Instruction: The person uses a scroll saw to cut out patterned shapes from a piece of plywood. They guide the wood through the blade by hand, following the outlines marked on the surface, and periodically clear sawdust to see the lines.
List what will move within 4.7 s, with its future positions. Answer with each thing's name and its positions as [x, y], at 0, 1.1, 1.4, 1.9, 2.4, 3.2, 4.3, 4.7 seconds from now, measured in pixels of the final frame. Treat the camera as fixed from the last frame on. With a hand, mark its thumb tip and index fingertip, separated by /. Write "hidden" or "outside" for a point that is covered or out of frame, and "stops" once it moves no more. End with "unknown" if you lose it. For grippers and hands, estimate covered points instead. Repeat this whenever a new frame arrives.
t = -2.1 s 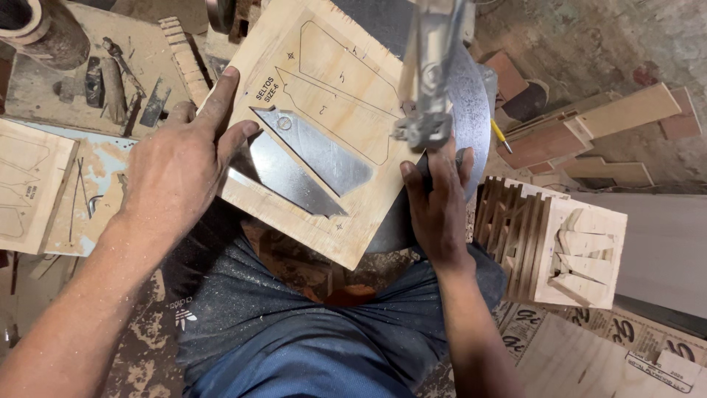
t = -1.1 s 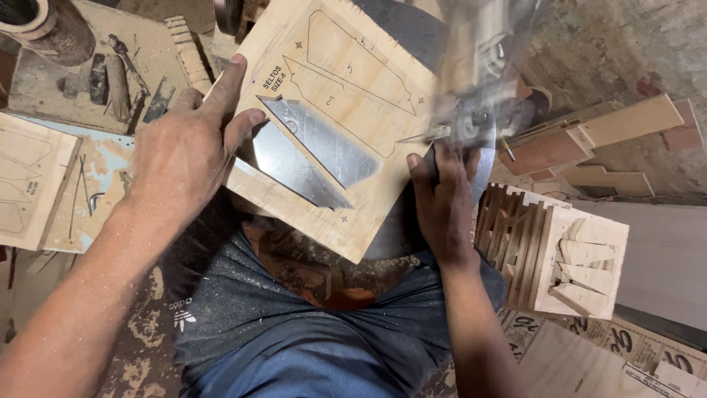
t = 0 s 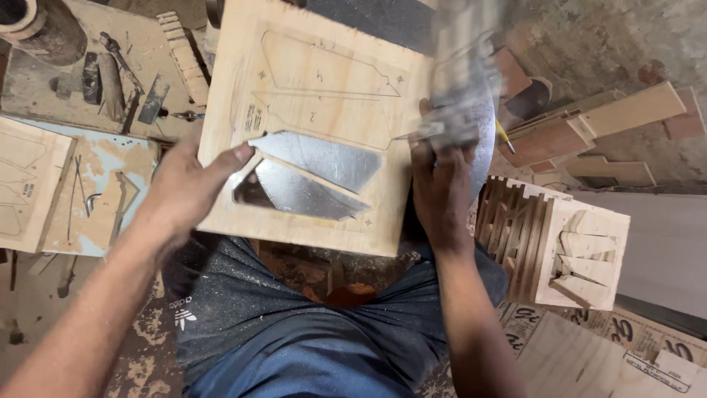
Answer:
plywood board with marked patterns and cutouts: [317, 129] [320, 153] [320, 154] [346, 176] [350, 183] [381, 192] [379, 176] [378, 170]
left hand: [249, 152]/[231, 123] [280, 133]/[253, 75] [399, 112]/[410, 64] [396, 113]/[390, 55] [388, 127]/[398, 82] [375, 137]/[369, 87] [369, 121]/[367, 73] [369, 116]/[365, 68]
right hand: [418, 140]/[419, 126] [415, 124]/[425, 111] [425, 122]/[433, 96] [427, 174]/[438, 147] [433, 195]/[455, 165] [448, 245]/[469, 213] [452, 224]/[468, 193] [451, 219]/[467, 189]

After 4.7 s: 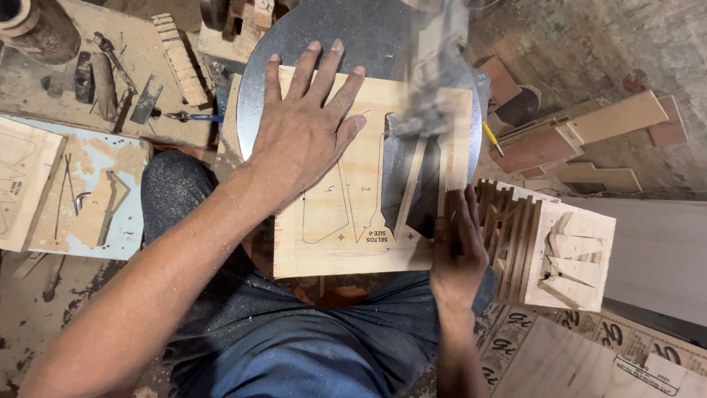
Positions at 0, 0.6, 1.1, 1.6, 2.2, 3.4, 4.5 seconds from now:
plywood board with marked patterns and cutouts: [370, 174] [370, 168] [371, 159] [373, 153] [375, 148] [371, 132] [374, 124]
left hand: [360, 120]/[357, 72] [363, 114]/[358, 64] [365, 106]/[360, 56] [365, 101]/[359, 50] [367, 93]/[362, 45] [365, 73]/[360, 24] [365, 62]/[359, 14]
right hand: [443, 221]/[458, 192] [442, 214]/[459, 186] [444, 209]/[458, 181] [446, 203]/[461, 175] [447, 200]/[461, 173] [447, 186]/[463, 160] [451, 181]/[453, 173]

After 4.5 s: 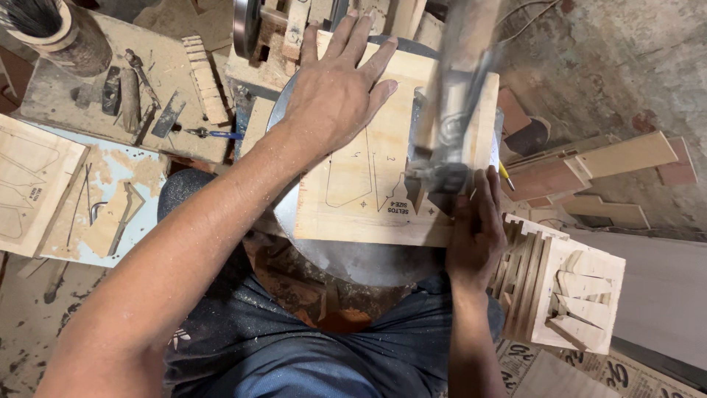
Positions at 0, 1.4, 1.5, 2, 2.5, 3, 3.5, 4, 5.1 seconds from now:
plywood board with marked patterns and cutouts: [394, 145] [387, 127] [390, 132] [374, 123] [371, 126] [379, 124] [408, 132] [414, 128] [347, 140]
left hand: [391, 86]/[388, 41] [366, 245]/[368, 164] [372, 249]/[366, 172] [387, 246]/[367, 176] [381, 246]/[366, 174] [372, 241]/[368, 165] [347, 224]/[381, 148] [351, 220]/[382, 141] [414, 268]/[397, 209]
right hand: [466, 204]/[468, 197] [477, 176]/[482, 147] [475, 166]/[483, 134] [465, 147]/[470, 130] [466, 150]/[475, 127] [475, 165]/[484, 144] [460, 204]/[488, 179] [467, 197]/[489, 174] [465, 103]/[456, 76]

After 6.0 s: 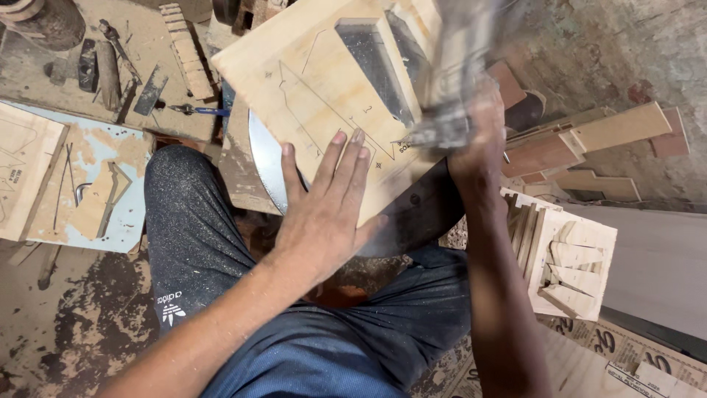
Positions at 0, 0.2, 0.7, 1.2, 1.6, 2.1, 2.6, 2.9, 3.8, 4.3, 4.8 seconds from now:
plywood board with marked patterns and cutouts: [353, 94] [358, 84] [364, 76] [363, 70] [372, 71] [370, 73] [360, 95] [334, 108] [337, 175] stops
left hand: [383, 221]/[359, 151] [370, 206]/[357, 138] [365, 199]/[360, 132] [371, 197]/[361, 128] [373, 198]/[365, 129] [378, 201]/[366, 125] [357, 26]/outside [317, 29]/outside [261, 186]/[263, 159] [264, 193]/[267, 169] [266, 186]/[263, 159]
right hand: [438, 115]/[460, 79] [453, 113]/[470, 76] [459, 118]/[469, 100] [462, 107]/[465, 83] [476, 108]/[475, 80] [388, 164]/[435, 131] [401, 165]/[418, 126] [416, 159]/[424, 140] [418, 127]/[429, 111] [420, 115]/[431, 92] [423, 106]/[421, 104]

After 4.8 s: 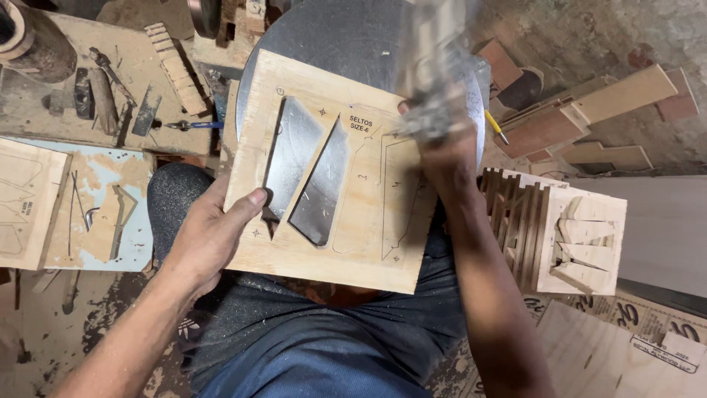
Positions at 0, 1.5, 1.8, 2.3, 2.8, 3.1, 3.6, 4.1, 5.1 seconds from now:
plywood board with marked patterns and cutouts: [335, 175] [337, 166] [333, 162] [333, 155] [337, 150] [337, 147] [336, 143] [336, 143] [330, 133]
left hand: [261, 196]/[258, 169] [263, 186]/[264, 161] [260, 181]/[260, 158] [262, 173]/[254, 145] [264, 169]/[251, 133] [265, 164]/[249, 129] [262, 158]/[246, 123] [260, 162]/[245, 128] [376, 249]/[364, 171]
right hand: [411, 103]/[409, 100] [411, 99]/[414, 89] [411, 97]/[414, 89] [403, 82]/[420, 57] [424, 72]/[429, 48] [443, 81]/[431, 49] [456, 82]/[423, 72] [464, 70]/[440, 50] [453, 85]/[438, 70]

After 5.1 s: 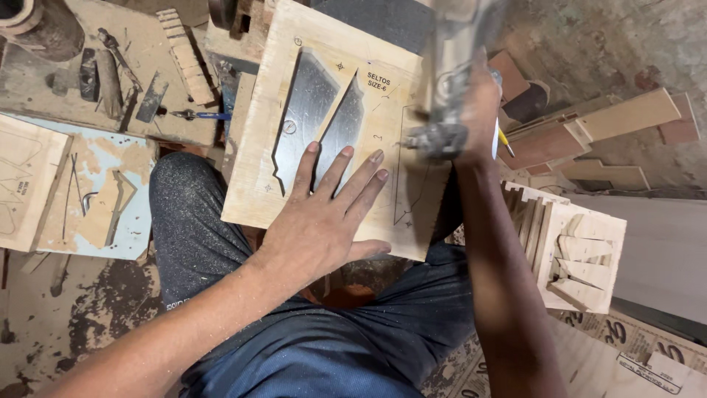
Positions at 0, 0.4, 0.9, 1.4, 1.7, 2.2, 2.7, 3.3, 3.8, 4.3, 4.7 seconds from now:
plywood board with marked patterns and cutouts: [345, 133] [347, 132] [337, 147] [337, 180] [350, 179] [369, 187] [361, 203] [370, 177] [351, 186] [346, 165] [350, 153]
cut-out plywood piece: hidden hidden hidden [374, 190] [380, 186] [380, 198] [219, 208] [113, 214] outside stops
left hand: [386, 252]/[378, 173] [386, 255]/[380, 174] [371, 281]/[365, 186] [345, 254]/[373, 216] [357, 258]/[381, 221] [218, 266]/[205, 236] [336, 194]/[315, 144] [132, 229]/[111, 202] [284, 178]/[249, 138] [406, 164]/[409, 161] [417, 165]/[428, 148]
right hand: [468, 92]/[454, 75] [454, 92]/[456, 61] [501, 85]/[524, 57] [403, 181]/[422, 152] [295, 288]/[290, 257] [390, 264]/[335, 242] [390, 271]/[339, 250] [348, 296]/[322, 286] outside [595, 372]/[568, 275] [506, 7]/outside

